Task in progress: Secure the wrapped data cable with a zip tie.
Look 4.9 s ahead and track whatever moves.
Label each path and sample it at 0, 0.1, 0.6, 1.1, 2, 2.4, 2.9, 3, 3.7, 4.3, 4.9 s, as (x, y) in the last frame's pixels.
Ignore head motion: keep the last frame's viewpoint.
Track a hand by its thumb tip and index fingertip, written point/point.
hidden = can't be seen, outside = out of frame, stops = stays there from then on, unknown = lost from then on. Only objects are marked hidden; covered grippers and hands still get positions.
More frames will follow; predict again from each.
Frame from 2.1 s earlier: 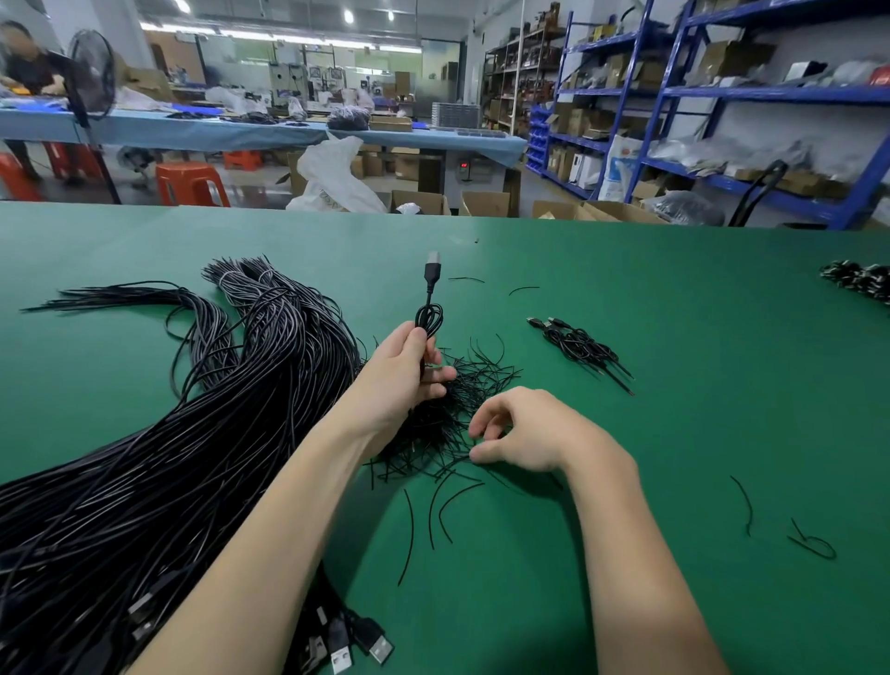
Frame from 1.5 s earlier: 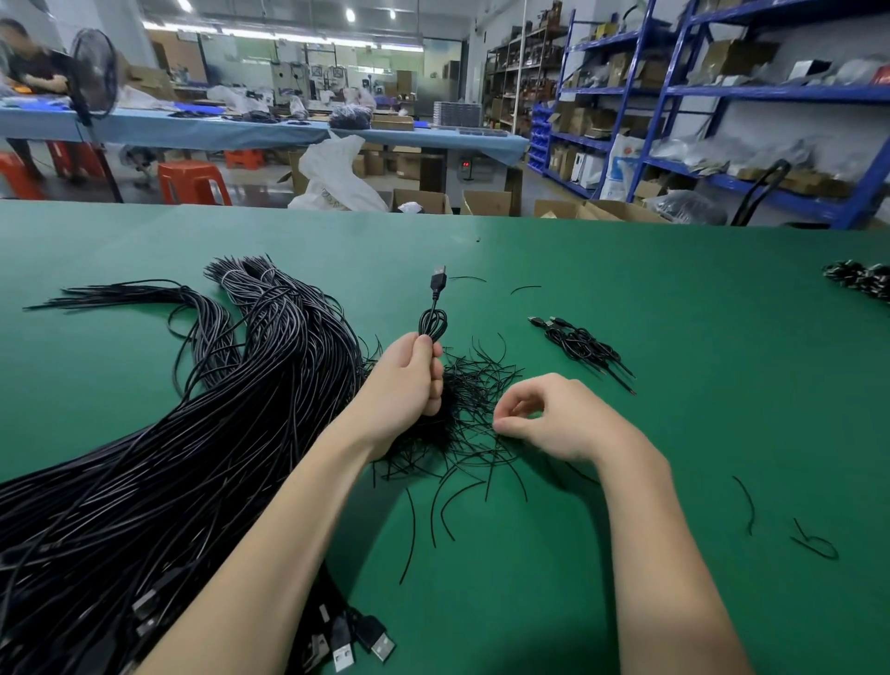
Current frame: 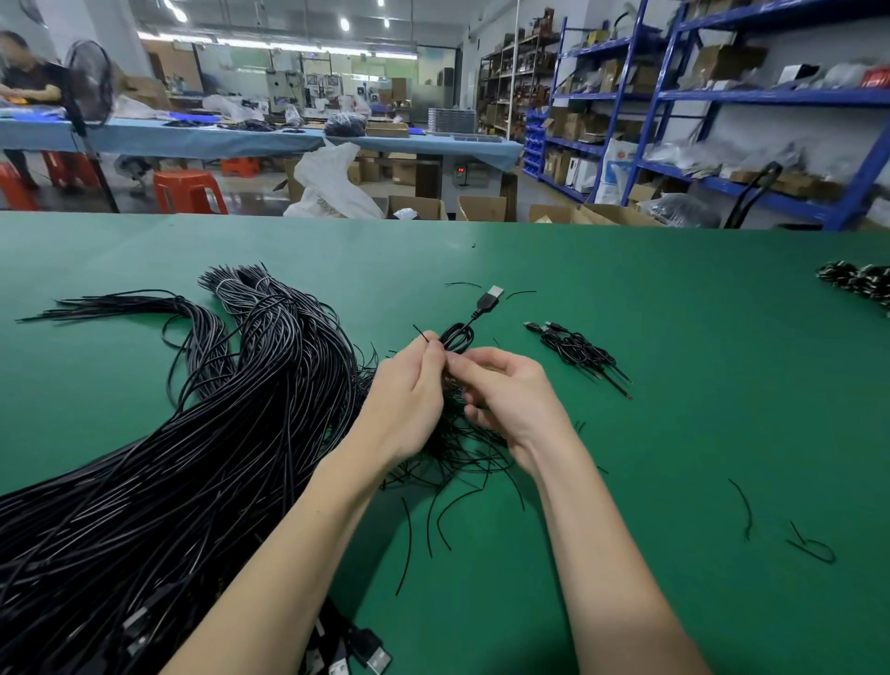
black USB data cable: (451, 345) (450, 345) (449, 342) (480, 359) (478, 410) (470, 384) (464, 355) (465, 345) (452, 338) (449, 327) (419, 327)
black twist tie: (428, 340) (423, 338) (435, 342) (464, 352) (459, 388) (463, 359) (471, 348) (467, 343) (458, 335) (455, 334) (434, 330)
left hand: (431, 338)/(435, 376) (430, 334)/(431, 375) (434, 332)/(419, 352) (469, 351)/(452, 366) (463, 399)/(448, 398) (467, 371)/(452, 376) (469, 354)/(460, 356) (464, 348)/(456, 354) (460, 330)/(448, 334) (451, 346)/(454, 315) (425, 327)/(431, 321)
right hand: (439, 355)/(451, 361) (440, 356)/(454, 356) (448, 367)/(449, 357) (477, 375)/(469, 369) (456, 388)/(472, 387) (463, 368)/(477, 367) (474, 343)/(482, 350) (468, 338)/(477, 349) (466, 338)/(464, 339) (451, 340)/(453, 342) (445, 339)/(445, 333)

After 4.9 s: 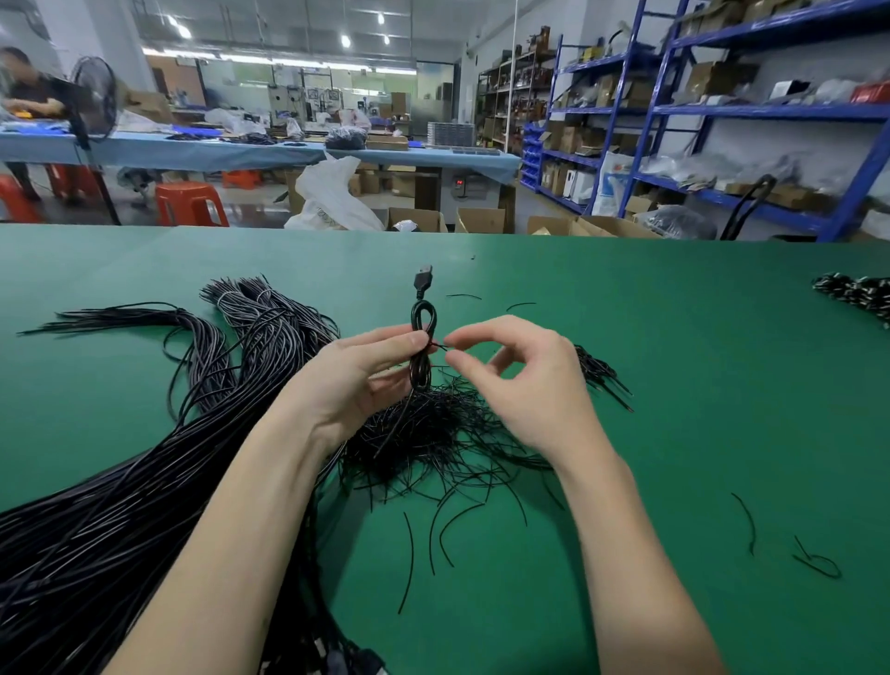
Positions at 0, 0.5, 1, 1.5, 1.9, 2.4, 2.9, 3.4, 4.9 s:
black USB data cable: (421, 342) (436, 344) (423, 343) (431, 345) (420, 335) (435, 335) (432, 358) (441, 341) (428, 347)
left hand: (428, 342)/(434, 336) (438, 358)/(443, 335) (431, 348)/(435, 333) (438, 347)/(435, 332) (429, 333)/(426, 322) (447, 339)/(437, 315) (435, 360)/(435, 346) (447, 344)/(441, 324) (436, 345)/(435, 337)
right hand: (447, 354)/(448, 348) (444, 356)/(444, 363) (455, 368)/(447, 354) (446, 343)/(448, 353) (458, 346)/(460, 328) (444, 345)/(445, 357) (440, 378)/(447, 361) (446, 347)/(450, 366) (464, 350)/(455, 339)

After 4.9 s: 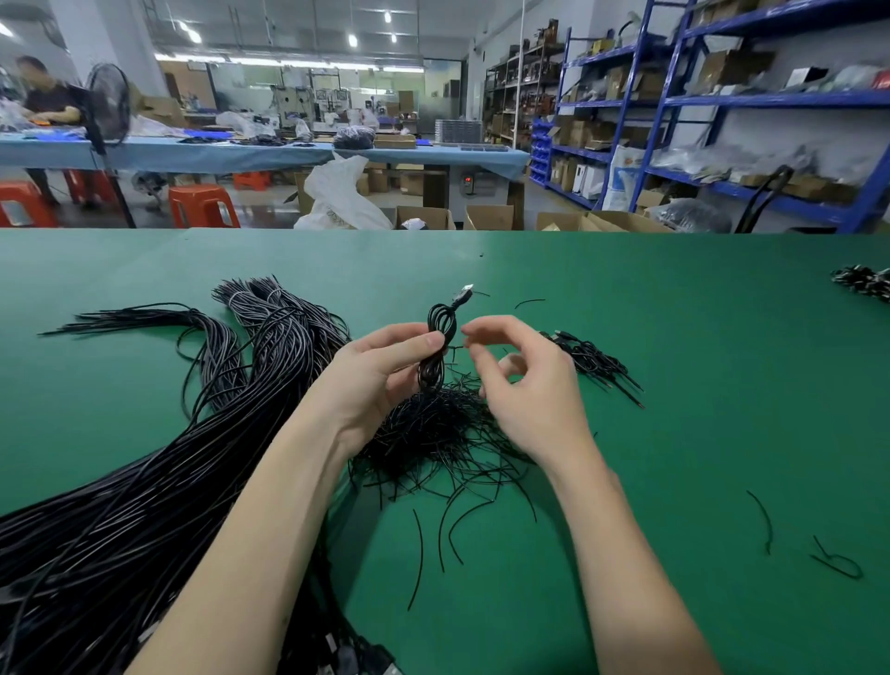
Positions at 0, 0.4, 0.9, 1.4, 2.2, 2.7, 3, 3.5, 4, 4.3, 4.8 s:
black USB data cable: (435, 344) (431, 345) (436, 342) (427, 345) (460, 356) (444, 354) (454, 373) (448, 377) (463, 380) (488, 376) (553, 355)
black twist tie: (451, 347) (445, 346) (451, 354) (441, 343) (456, 377) hidden hidden hidden hidden hidden hidden
left hand: (444, 342)/(442, 334) (436, 340)/(433, 330) (441, 342)/(439, 330) (433, 338)/(429, 331) (449, 373)/(448, 355) (444, 353)/(445, 357) (444, 369)/(434, 365) (444, 363)/(438, 356) (445, 375)/(444, 361) (456, 386)/(455, 367) (463, 396)/(466, 381)
right hand: (472, 347)/(463, 335) (443, 357)/(452, 336) (446, 351)/(454, 361) (448, 343)/(447, 341) (456, 390)/(460, 390) (446, 376)/(448, 355) (461, 392)/(458, 371) (449, 383)/(448, 377) (468, 385)/(468, 381) (489, 379)/(491, 376) (541, 357)/(547, 346)

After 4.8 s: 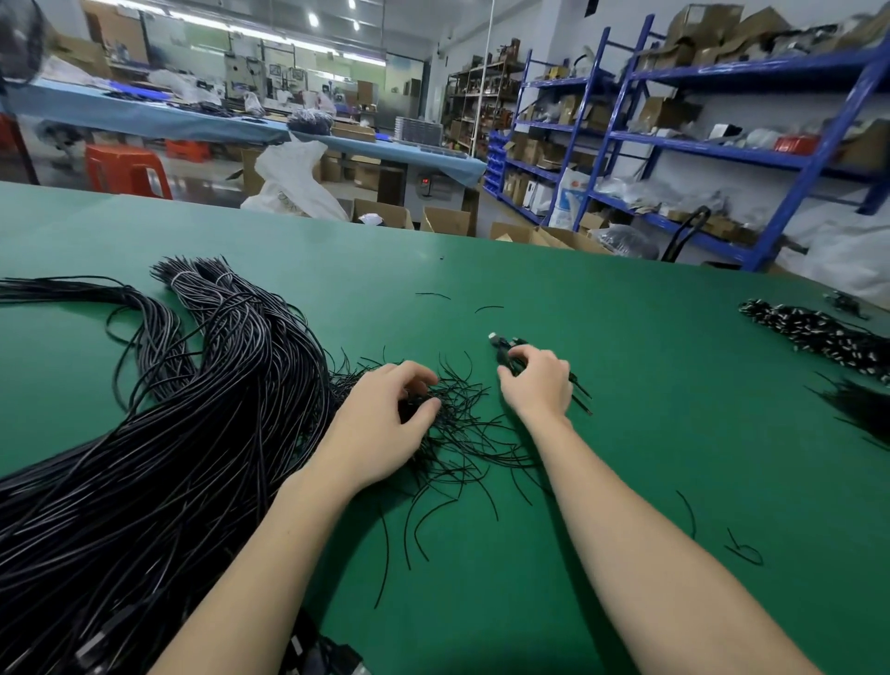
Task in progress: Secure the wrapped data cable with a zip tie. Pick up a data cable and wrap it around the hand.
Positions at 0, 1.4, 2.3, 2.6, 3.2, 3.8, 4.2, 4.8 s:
black USB data cable: (515, 362) (547, 368) stops
black USB data cable: hidden hidden hidden (319, 373) (428, 339) (470, 331) (443, 348) (393, 392)
left hand: (436, 397)/(438, 382) (430, 408)/(430, 406) (334, 393)/(316, 403) (329, 386)/(324, 412) (428, 305)/(415, 323) (423, 396)/(426, 396) (415, 337)/(394, 316) (408, 293)/(475, 339)
right hand: (504, 363)/(509, 352) (437, 380)/(434, 372) (398, 398)/(388, 400) (408, 387)/(393, 393) (364, 389)/(350, 401) (473, 372)/(491, 362) (439, 368)/(425, 374) (381, 417)/(380, 441)

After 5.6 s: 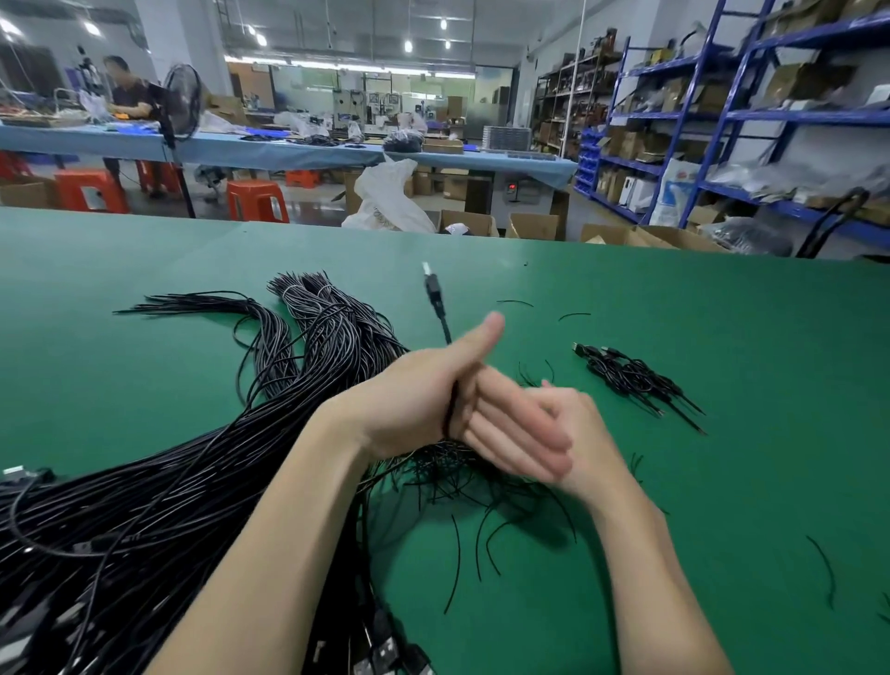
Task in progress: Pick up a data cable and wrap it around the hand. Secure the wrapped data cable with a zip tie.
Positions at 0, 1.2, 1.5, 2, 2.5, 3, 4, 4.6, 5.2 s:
black USB data cable: (452, 397) (463, 427) (469, 378) (455, 369) (483, 389) (490, 381) (496, 423) (548, 398) (527, 402)
left hand: (512, 317)/(550, 430) (527, 366)/(541, 471) (482, 317)/(528, 354) (456, 291)/(538, 325) (482, 332)/(522, 387) (486, 329)/(531, 369) (557, 408)/(529, 435) (544, 361)/(543, 395) (524, 361)/(530, 387)
right hand: (478, 424)/(485, 428) (501, 399)/(518, 435) (504, 349)/(499, 359) (475, 409)/(498, 449) (517, 366)/(509, 363) (488, 389)/(502, 413) (496, 361)/(504, 389) (536, 332)/(531, 356) (522, 366)/(521, 370)

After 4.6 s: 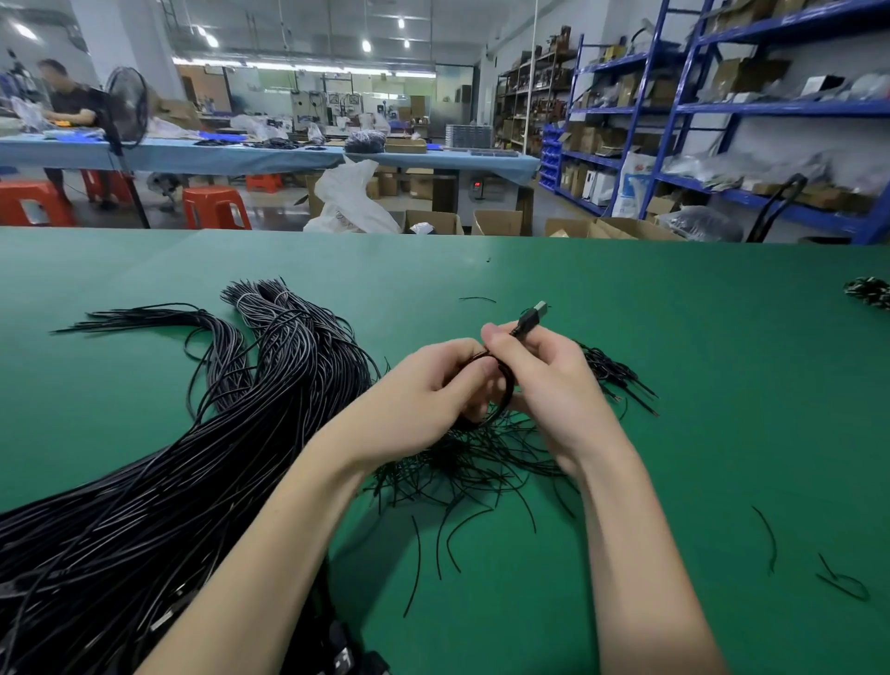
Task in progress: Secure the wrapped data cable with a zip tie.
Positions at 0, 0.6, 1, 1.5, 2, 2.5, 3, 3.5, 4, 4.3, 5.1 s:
black USB data cable: (496, 392) (479, 398) (486, 406) (481, 429) (488, 426) (476, 416) (478, 408) (488, 398) (495, 410) (494, 407) (481, 404)
left hand: (490, 356)/(491, 390) (474, 357)/(481, 383) (495, 372)/(507, 404) (510, 409)/(512, 430) (504, 409)/(508, 437) (480, 410)/(481, 431) (480, 403)/(484, 426) (506, 392)/(505, 403) (509, 417)/(508, 429) (506, 411)/(498, 442) (492, 403)/(500, 422)
right hand: (483, 327)/(480, 352) (472, 363)/(473, 367) (498, 320)/(483, 360) (491, 336)/(497, 396) (475, 394)/(481, 390) (471, 392)/(469, 385) (474, 377)/(470, 376) (472, 341)/(438, 375) (481, 336)/(487, 407) (484, 358)/(494, 422) (471, 351)/(485, 411)

